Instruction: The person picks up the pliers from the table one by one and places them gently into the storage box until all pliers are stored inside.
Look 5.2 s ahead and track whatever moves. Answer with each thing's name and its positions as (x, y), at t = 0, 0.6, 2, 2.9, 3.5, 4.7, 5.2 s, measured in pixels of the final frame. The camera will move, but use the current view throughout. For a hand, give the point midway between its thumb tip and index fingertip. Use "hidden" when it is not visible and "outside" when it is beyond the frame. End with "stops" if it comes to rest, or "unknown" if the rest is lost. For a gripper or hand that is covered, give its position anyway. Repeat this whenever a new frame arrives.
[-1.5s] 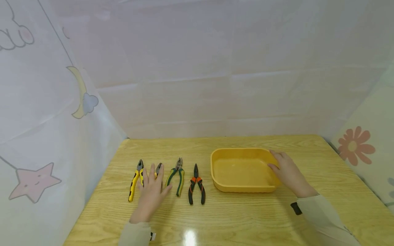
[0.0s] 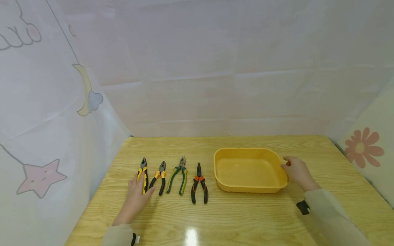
left hand: (152, 181) (144, 179) (149, 178) stops

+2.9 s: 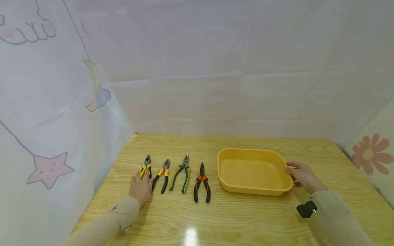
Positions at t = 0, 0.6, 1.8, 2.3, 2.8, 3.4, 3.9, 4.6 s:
yellow and black pliers: (147, 167) (146, 167) (145, 168) (146, 167) (151, 167) (158, 166) (162, 166) (168, 166)
left hand: (152, 175) (155, 174) (151, 176) (153, 175) (158, 177) (163, 177) (167, 177) (173, 178)

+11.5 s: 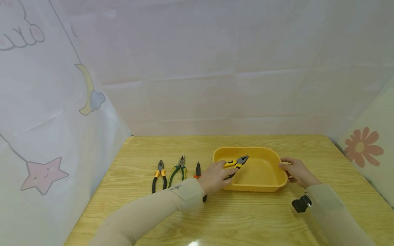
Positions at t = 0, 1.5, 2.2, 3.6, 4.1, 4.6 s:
yellow and black pliers: (235, 165) (241, 167) stops
left hand: (240, 174) (249, 174) (245, 173) (212, 167) (195, 171) (182, 172)

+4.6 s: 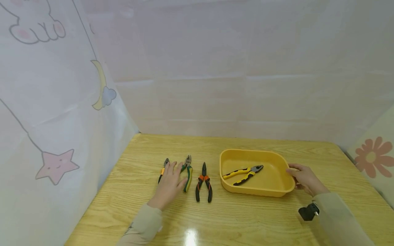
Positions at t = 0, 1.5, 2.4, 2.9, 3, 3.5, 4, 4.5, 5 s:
black pliers with orange collars: (164, 169) (166, 171) (167, 169) (168, 168) (168, 167) (166, 162) (170, 161) (177, 161) (185, 159)
left hand: (188, 172) (172, 176) (175, 173) (174, 173) (174, 172) (172, 168) (176, 168) (183, 168) (191, 167)

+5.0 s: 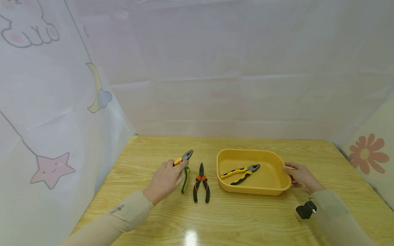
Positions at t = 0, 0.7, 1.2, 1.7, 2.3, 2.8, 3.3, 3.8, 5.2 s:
black pliers with orange collars: (182, 160) (192, 160) (200, 160) (208, 160) (217, 160) (222, 161) (230, 162) (238, 163) (251, 167)
left hand: (188, 168) (199, 168) (206, 168) (215, 168) (223, 169) (229, 169) (235, 172) (241, 173) (254, 176)

